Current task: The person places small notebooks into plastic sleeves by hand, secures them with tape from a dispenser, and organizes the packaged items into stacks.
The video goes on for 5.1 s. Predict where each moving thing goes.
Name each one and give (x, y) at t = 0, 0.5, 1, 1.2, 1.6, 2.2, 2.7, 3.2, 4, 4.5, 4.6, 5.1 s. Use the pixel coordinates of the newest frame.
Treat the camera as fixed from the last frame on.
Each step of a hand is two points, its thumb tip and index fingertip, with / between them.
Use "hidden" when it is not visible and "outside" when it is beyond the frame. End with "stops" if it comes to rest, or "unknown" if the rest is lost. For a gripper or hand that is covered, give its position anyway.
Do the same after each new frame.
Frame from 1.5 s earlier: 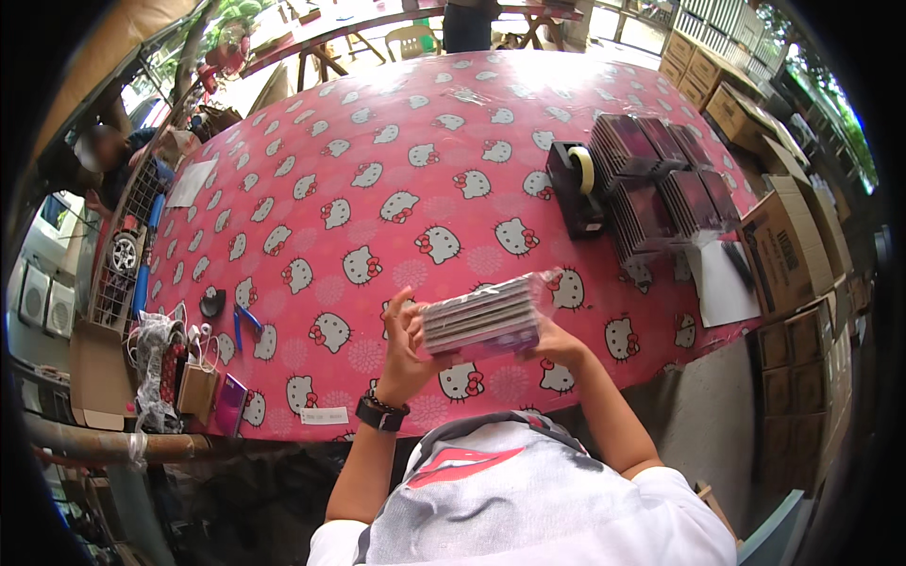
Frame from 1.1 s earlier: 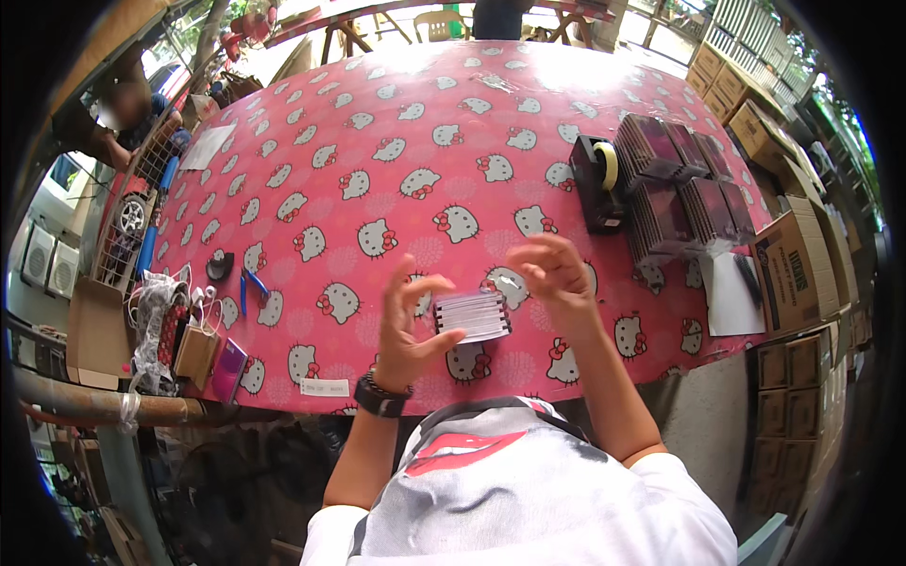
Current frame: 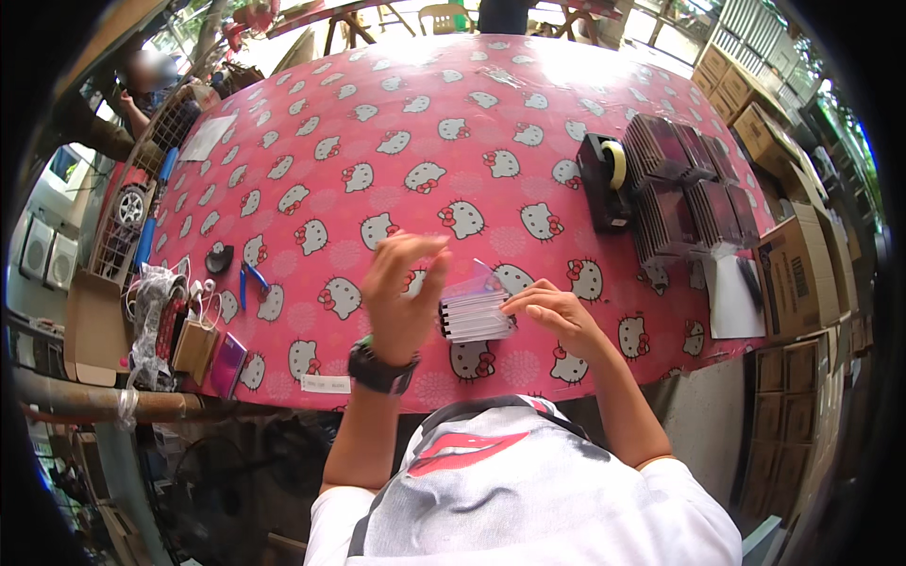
left hand: (446, 265)/(438, 251) (455, 381)/(447, 324) (463, 390)/(478, 335) (462, 388)/(478, 337) (464, 377)/(485, 332) (456, 379)/(482, 334) (455, 381)/(486, 331) (454, 381)/(487, 329) (455, 379)/(482, 324) (473, 347)/(473, 315) (474, 327)/(465, 294) (466, 303)/(455, 271)
right hand: (527, 317)/(508, 315) (532, 355)/(488, 336) (520, 364)/(473, 353) (575, 234)/(576, 212) (623, 194)/(621, 201) (514, 248)/(516, 264) (469, 314)/(485, 312) (517, 275)/(529, 271) (493, 318)/(529, 301) (493, 329)/(491, 320) (508, 301)/(509, 286) (482, 306)/(483, 286)

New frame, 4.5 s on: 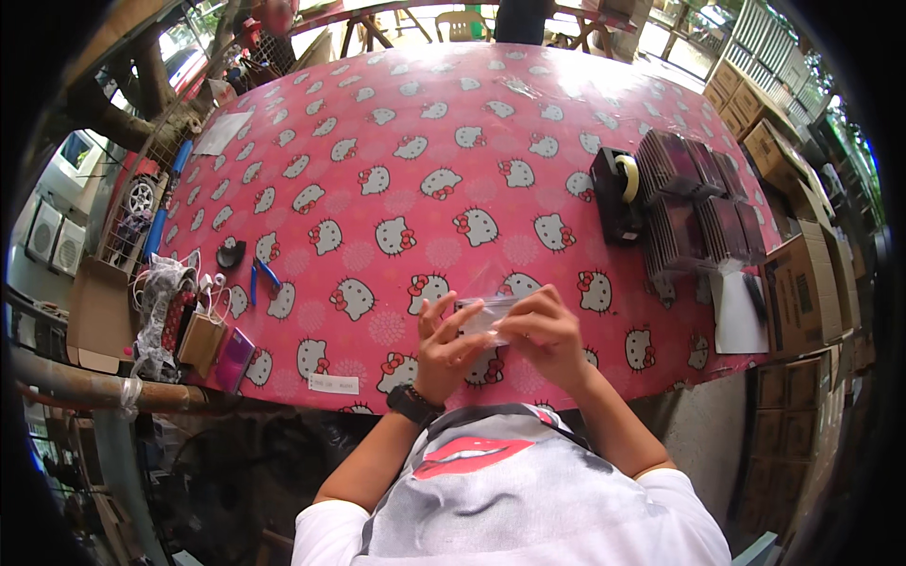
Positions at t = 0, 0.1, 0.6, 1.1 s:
left hand: (485, 352)/(488, 321) (489, 333)/(481, 299) (482, 308)/(473, 276) (480, 320)/(479, 293)
right hand: (507, 335)/(505, 326) (523, 309)/(524, 294) (496, 312)/(498, 293) (500, 315)/(493, 299)

